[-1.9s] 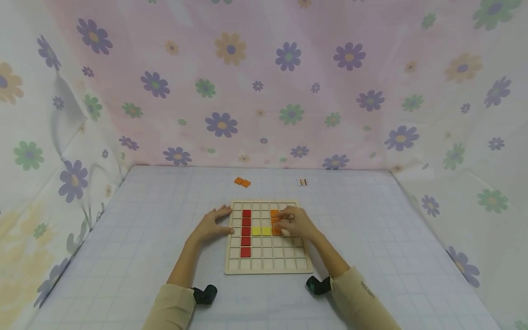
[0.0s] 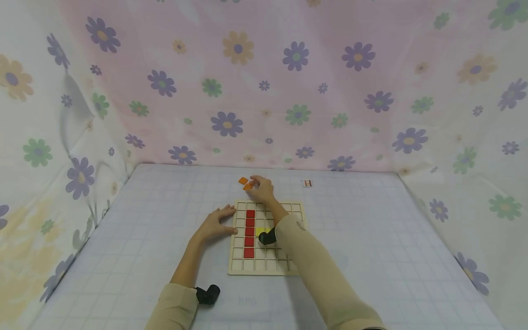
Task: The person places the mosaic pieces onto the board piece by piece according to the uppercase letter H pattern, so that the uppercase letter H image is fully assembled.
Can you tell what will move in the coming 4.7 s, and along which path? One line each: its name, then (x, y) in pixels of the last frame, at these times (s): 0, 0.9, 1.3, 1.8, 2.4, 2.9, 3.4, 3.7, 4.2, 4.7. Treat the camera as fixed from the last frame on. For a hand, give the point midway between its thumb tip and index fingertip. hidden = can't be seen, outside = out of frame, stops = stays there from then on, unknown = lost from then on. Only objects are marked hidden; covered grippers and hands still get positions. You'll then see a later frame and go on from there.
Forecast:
orange square mosaic tile: (248, 186) (262, 187) (278, 195) (285, 216) (284, 236) (284, 243) stops
right hand: (250, 182) (266, 189) (281, 197) (291, 219) (288, 239) (287, 245) stops

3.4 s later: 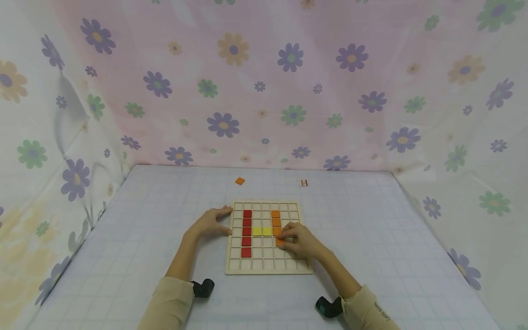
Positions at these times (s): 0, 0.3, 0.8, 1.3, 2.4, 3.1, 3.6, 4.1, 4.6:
orange square mosaic tile: (240, 182) (240, 182) (240, 182) (240, 182) (240, 181) (242, 187) (245, 188) (259, 184) (276, 199)
right hand: (282, 245) (281, 245) (281, 245) (281, 241) (245, 181) (241, 186) (247, 188) (261, 185) (279, 200)

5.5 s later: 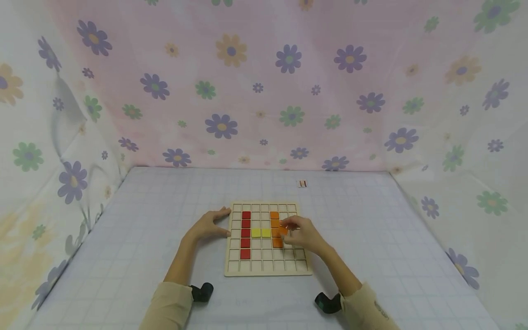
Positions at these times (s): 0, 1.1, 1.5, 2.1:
orange square mosaic tile: (282, 231) (280, 252) stops
right hand: (285, 233) (280, 256) stops

